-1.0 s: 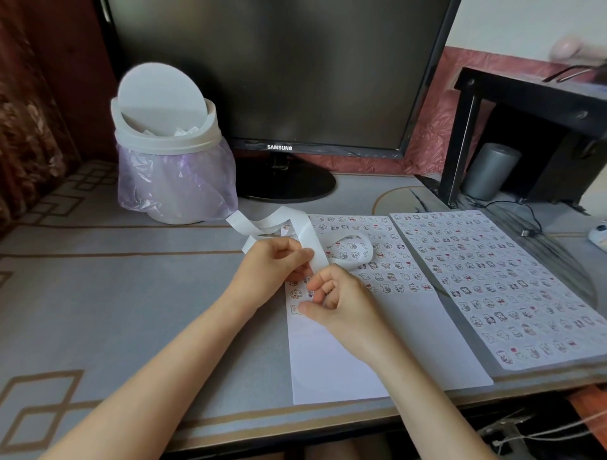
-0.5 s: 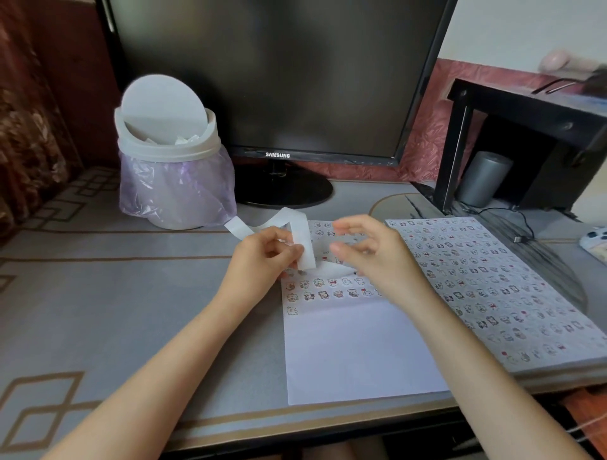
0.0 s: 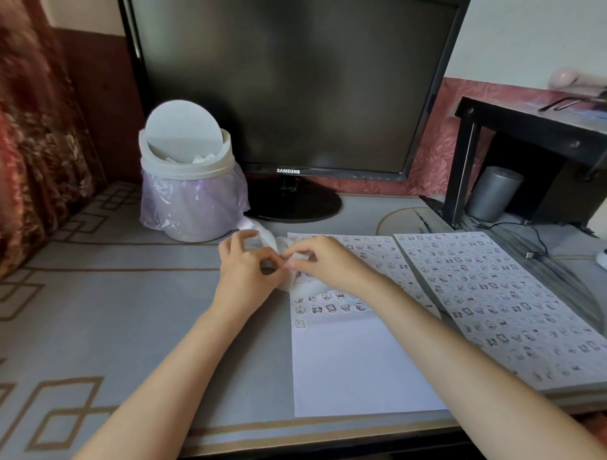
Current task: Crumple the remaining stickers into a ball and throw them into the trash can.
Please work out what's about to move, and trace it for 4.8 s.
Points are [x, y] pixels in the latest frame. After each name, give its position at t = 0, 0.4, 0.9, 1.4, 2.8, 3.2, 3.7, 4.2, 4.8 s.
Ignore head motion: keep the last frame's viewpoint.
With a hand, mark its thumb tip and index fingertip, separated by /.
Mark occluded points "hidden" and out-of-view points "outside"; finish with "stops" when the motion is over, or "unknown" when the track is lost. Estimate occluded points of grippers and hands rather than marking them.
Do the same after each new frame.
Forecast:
white sticker backing strip: [277, 248] [287, 253] [283, 249] [283, 253] [276, 289] [266, 278] [286, 256] [270, 248] [250, 238]
left hand: [285, 270]/[282, 267] [292, 271]/[280, 250] [276, 241]/[281, 233] [281, 212]/[299, 224] [269, 218]/[290, 234] [243, 205]/[255, 239] [269, 222]/[279, 245] [236, 212]/[256, 251] [262, 227]/[269, 256]
right hand: [288, 262]/[279, 260] [292, 267]/[283, 259] [288, 269]/[280, 227] [298, 234]/[280, 226] [267, 246]/[262, 253] [250, 302]/[246, 238] [272, 259]/[269, 259] [251, 286]/[237, 244] [269, 244]/[259, 252]

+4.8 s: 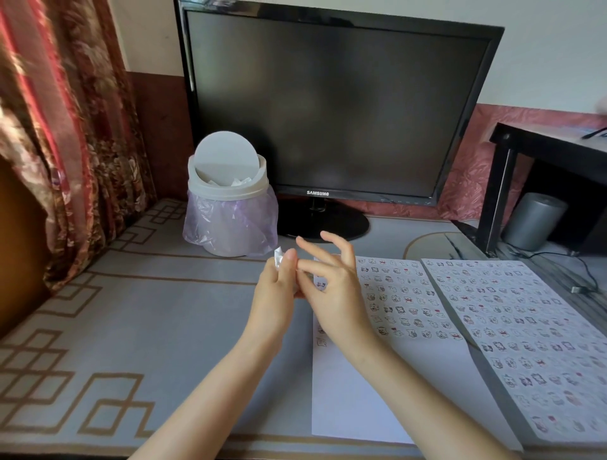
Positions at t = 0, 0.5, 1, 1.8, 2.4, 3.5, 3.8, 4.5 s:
white sticker backing strip: [279, 257] [290, 269] [291, 259] [291, 262] [285, 270] [225, 199] [221, 176] hidden
left hand: [291, 247]/[296, 275] [286, 252]/[311, 264] [290, 253]/[286, 238] [283, 267]/[288, 260] [282, 284]/[284, 274] [213, 206]/[218, 207] [217, 248]/[227, 244] [213, 254]/[229, 247]
right hand: [297, 264]/[286, 270] [283, 280]/[277, 251] [292, 257]/[289, 256] [288, 271]/[296, 245] [291, 269]/[289, 268] [229, 202]/[232, 199] [222, 170]/[229, 174] [224, 175]/[219, 176]

